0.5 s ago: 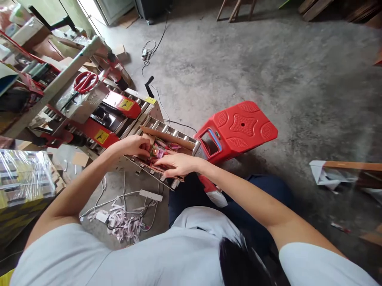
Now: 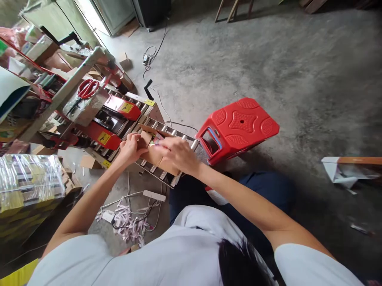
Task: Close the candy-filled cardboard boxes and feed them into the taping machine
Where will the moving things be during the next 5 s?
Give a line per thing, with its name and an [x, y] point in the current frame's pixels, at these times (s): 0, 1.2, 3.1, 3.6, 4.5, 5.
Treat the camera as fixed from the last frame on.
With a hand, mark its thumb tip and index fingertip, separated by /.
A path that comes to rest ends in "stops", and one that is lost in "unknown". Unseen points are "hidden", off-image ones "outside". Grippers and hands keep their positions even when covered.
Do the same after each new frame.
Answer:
candy-filled cardboard box: hidden outside [190, 142] [163, 145] [160, 140] [162, 145]
right hand: [164, 155]/[157, 145] [233, 184]/[231, 179] [216, 188]/[216, 184] [179, 162]/[182, 163] [160, 152]/[157, 149] [163, 146]/[156, 134]

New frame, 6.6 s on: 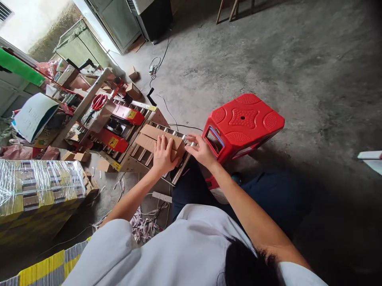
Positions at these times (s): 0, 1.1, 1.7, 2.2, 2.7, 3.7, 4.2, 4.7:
candy-filled cardboard box: hidden hidden outside [212, 163] [151, 155] [157, 161] [156, 162] [153, 159]
left hand: [180, 160]/[172, 140] [259, 159]/[256, 151] outside unknown

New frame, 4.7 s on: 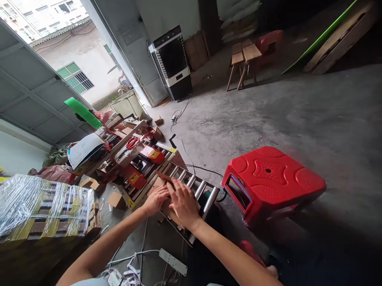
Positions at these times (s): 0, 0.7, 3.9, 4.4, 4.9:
candy-filled cardboard box: [172, 200] [166, 205] hidden hidden hidden
left hand: [168, 197]/[174, 193] [173, 207]/[172, 193] [151, 181]/[155, 178] [157, 197]/[165, 187] [164, 188]/[163, 183]
right hand: [170, 200]/[168, 183] [176, 205]/[173, 199] [193, 216]/[178, 202] [165, 206]/[164, 197] [173, 191]/[168, 190]

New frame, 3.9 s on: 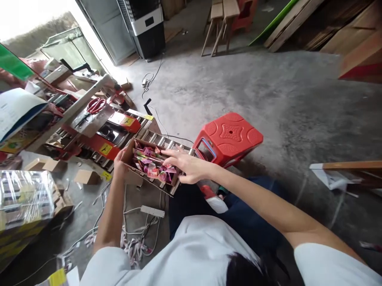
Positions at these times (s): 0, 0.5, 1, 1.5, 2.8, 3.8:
candy-filled cardboard box: [154, 164] [157, 165] [158, 163] [159, 162] [159, 161] [117, 143]
left hand: [129, 150]/[132, 148] [139, 165]/[146, 155] [145, 156]/[142, 152] [146, 159]/[149, 147] [163, 187]/[166, 158] [132, 148]/[128, 134]
right hand: [177, 175]/[163, 165] [146, 173]/[145, 165] [158, 156]/[151, 156] [155, 160]/[157, 152] [163, 183]/[166, 158] [171, 166]/[167, 158]

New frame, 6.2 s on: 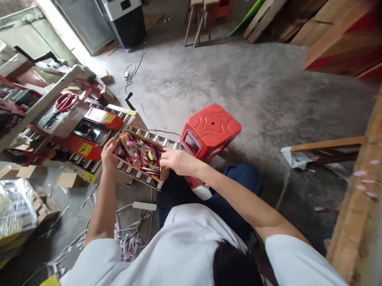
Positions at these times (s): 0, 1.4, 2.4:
candy-filled cardboard box: [141, 156] [145, 164] [147, 162]
right hand: [162, 166]/[162, 168] [141, 169]/[137, 158] [138, 177]/[142, 152]

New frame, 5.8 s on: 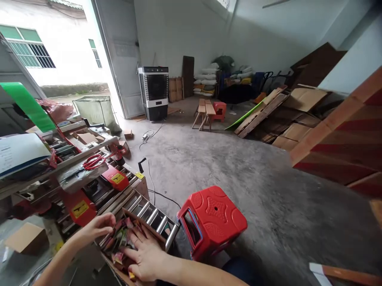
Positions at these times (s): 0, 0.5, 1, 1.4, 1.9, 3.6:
candy-filled cardboard box: [130, 248] [136, 254] [136, 250] [136, 250] [132, 248] hidden
left hand: [117, 229]/[115, 227] [120, 255]/[123, 241] [128, 246]/[120, 227] [129, 241]/[126, 222] [132, 238]/[126, 222] [245, 265]/[239, 241]
right hand: [124, 267]/[120, 247] [136, 253]/[130, 249] [134, 244]/[144, 223] [143, 252]/[145, 216] [141, 249]/[134, 229] outside

